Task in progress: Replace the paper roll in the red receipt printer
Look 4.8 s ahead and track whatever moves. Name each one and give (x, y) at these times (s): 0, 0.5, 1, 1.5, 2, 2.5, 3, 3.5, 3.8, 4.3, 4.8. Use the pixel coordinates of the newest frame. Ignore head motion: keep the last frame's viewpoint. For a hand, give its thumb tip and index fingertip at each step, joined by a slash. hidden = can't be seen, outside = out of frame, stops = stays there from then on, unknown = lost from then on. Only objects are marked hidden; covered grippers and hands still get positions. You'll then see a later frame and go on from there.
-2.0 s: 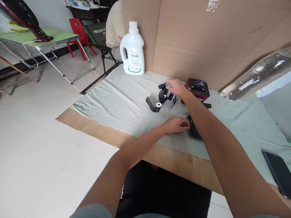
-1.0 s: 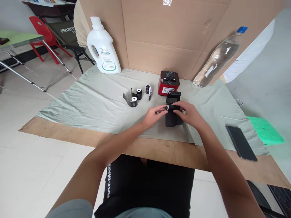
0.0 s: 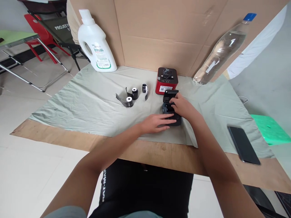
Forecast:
small dark portable printer: (172, 114) (172, 113) (173, 112) (173, 115) (174, 115) (174, 115) (174, 115) (172, 115) (171, 112) (190, 86) (191, 87)
left hand: (168, 127)/(176, 122) (169, 126)/(174, 120) (169, 128)/(173, 124) (168, 122)/(174, 109) (166, 118)/(171, 110) (167, 118)/(174, 109) (164, 115)/(168, 103) (161, 113)/(163, 101) (163, 116)/(164, 105) (166, 122)/(166, 112) (155, 100)/(157, 89)
right hand: (173, 106)/(170, 104) (177, 98)/(176, 100) (177, 100)/(179, 100) (178, 109)/(172, 102) (177, 108)/(171, 104) (175, 105)/(170, 105) (176, 110)/(170, 105) (180, 111)/(181, 102) (165, 119)/(184, 101) (183, 94)/(204, 81) (174, 90)/(185, 76)

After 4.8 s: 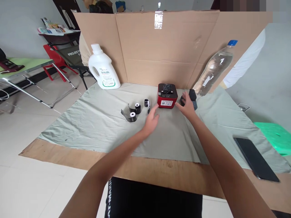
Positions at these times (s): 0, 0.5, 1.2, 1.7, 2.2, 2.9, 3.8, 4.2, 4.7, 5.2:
red receipt printer: (167, 96) (167, 100) (170, 119) (170, 119) (170, 119) (170, 118) stops
black paper roll with crinkled tail: hidden hidden hidden hidden hidden (170, 111) (167, 116) (169, 115) (162, 117) (158, 114)
left hand: (157, 114)/(159, 104) (157, 111)/(161, 98) (152, 134)/(157, 120) (156, 127)/(162, 122) (158, 121)/(161, 123) (163, 123)/(165, 117) (165, 132)/(170, 130) (162, 129)/(166, 126) (153, 120)/(154, 113) (153, 118)/(151, 112)
right hand: (174, 103)/(183, 90) (167, 108)/(172, 94) (170, 132)/(179, 114) (171, 133)/(180, 115) (181, 115)/(181, 101) (182, 93)/(180, 88) (170, 118)/(167, 118) (173, 116)/(170, 116) (166, 118)/(160, 118) (161, 118)/(157, 112)

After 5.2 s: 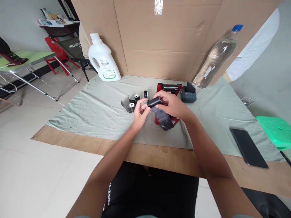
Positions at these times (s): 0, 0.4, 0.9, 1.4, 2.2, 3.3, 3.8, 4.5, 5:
black paper roll with crinkled tail: (154, 102) (153, 103) (153, 105) (153, 111) (152, 108) (144, 105) (146, 106) (148, 105) (148, 102)
left hand: (150, 107)/(148, 101) (151, 107)/(149, 101) (157, 115)/(151, 103) (158, 122)/(157, 101) (159, 119)/(150, 98) (148, 107)/(146, 101) (152, 109)/(148, 101) (153, 109)/(152, 103) (149, 106)/(146, 96)
right hand: (157, 107)/(154, 101) (156, 106)/(154, 101) (156, 106)/(152, 99) (157, 111)/(151, 102) (159, 110)/(154, 102) (156, 96)/(155, 98) (152, 102)/(161, 106) (151, 101)/(161, 105) (156, 99)/(154, 95)

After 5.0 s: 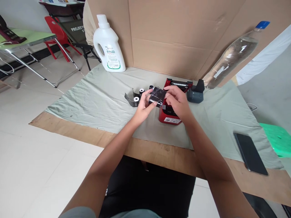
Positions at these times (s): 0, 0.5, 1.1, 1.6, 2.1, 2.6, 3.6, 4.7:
black paper roll with crinkled tail: (156, 97) (153, 97) (157, 98) (154, 97) (154, 101) (154, 104) (140, 77) (146, 85)
left hand: (157, 102)/(154, 91) (150, 95)/(149, 93) (156, 104)/(154, 93) (158, 102)/(151, 88) (159, 111)/(152, 95) (159, 110)/(153, 98) (142, 79)/(137, 76) (141, 94)/(143, 91)
right hand: (165, 95)/(163, 91) (156, 105)/(155, 94) (155, 101)/(156, 100) (159, 101)/(164, 105) (162, 100)/(169, 104) (156, 104)/(157, 100) (131, 139)/(124, 129) (130, 139)/(125, 131)

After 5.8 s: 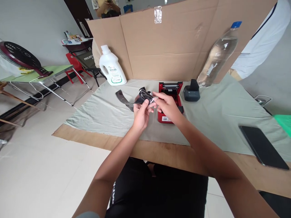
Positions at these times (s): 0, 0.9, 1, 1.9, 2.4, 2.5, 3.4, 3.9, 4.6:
black paper roll with white core: (145, 101) (166, 100) (166, 99) (167, 104) (166, 105) (166, 105) hidden hidden hidden
left hand: (148, 97)/(147, 97) (164, 115)/(166, 115) (164, 115)/(167, 115) (165, 114)/(169, 114) (164, 113)/(168, 112) (163, 113)/(169, 111) (166, 95)/(165, 97) (169, 91)/(168, 94) (161, 105)/(163, 93)
right hand: (153, 98)/(149, 92) (170, 97)/(166, 99) (171, 96)/(167, 98) (172, 105)/(167, 106) (172, 98)/(171, 102) (178, 87)/(175, 90) (177, 105)/(175, 94) (177, 104)/(174, 93) (176, 106)/(173, 99)

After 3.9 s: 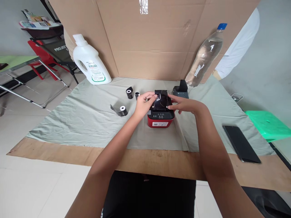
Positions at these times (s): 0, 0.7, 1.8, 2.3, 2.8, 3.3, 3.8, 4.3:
left hand: (159, 95)/(158, 97) (150, 109)/(152, 95) (151, 109)/(151, 95) (151, 108)/(151, 95) (151, 105)/(151, 96) (157, 102)/(156, 103) (150, 104)/(152, 95) (150, 109)/(150, 95)
right hand: (167, 108)/(164, 95) (166, 110)/(163, 101) (169, 109)/(164, 97) (170, 106)/(166, 98) (172, 103)/(165, 97) (173, 98)/(163, 96) (171, 105)/(165, 96) (170, 108)/(165, 98)

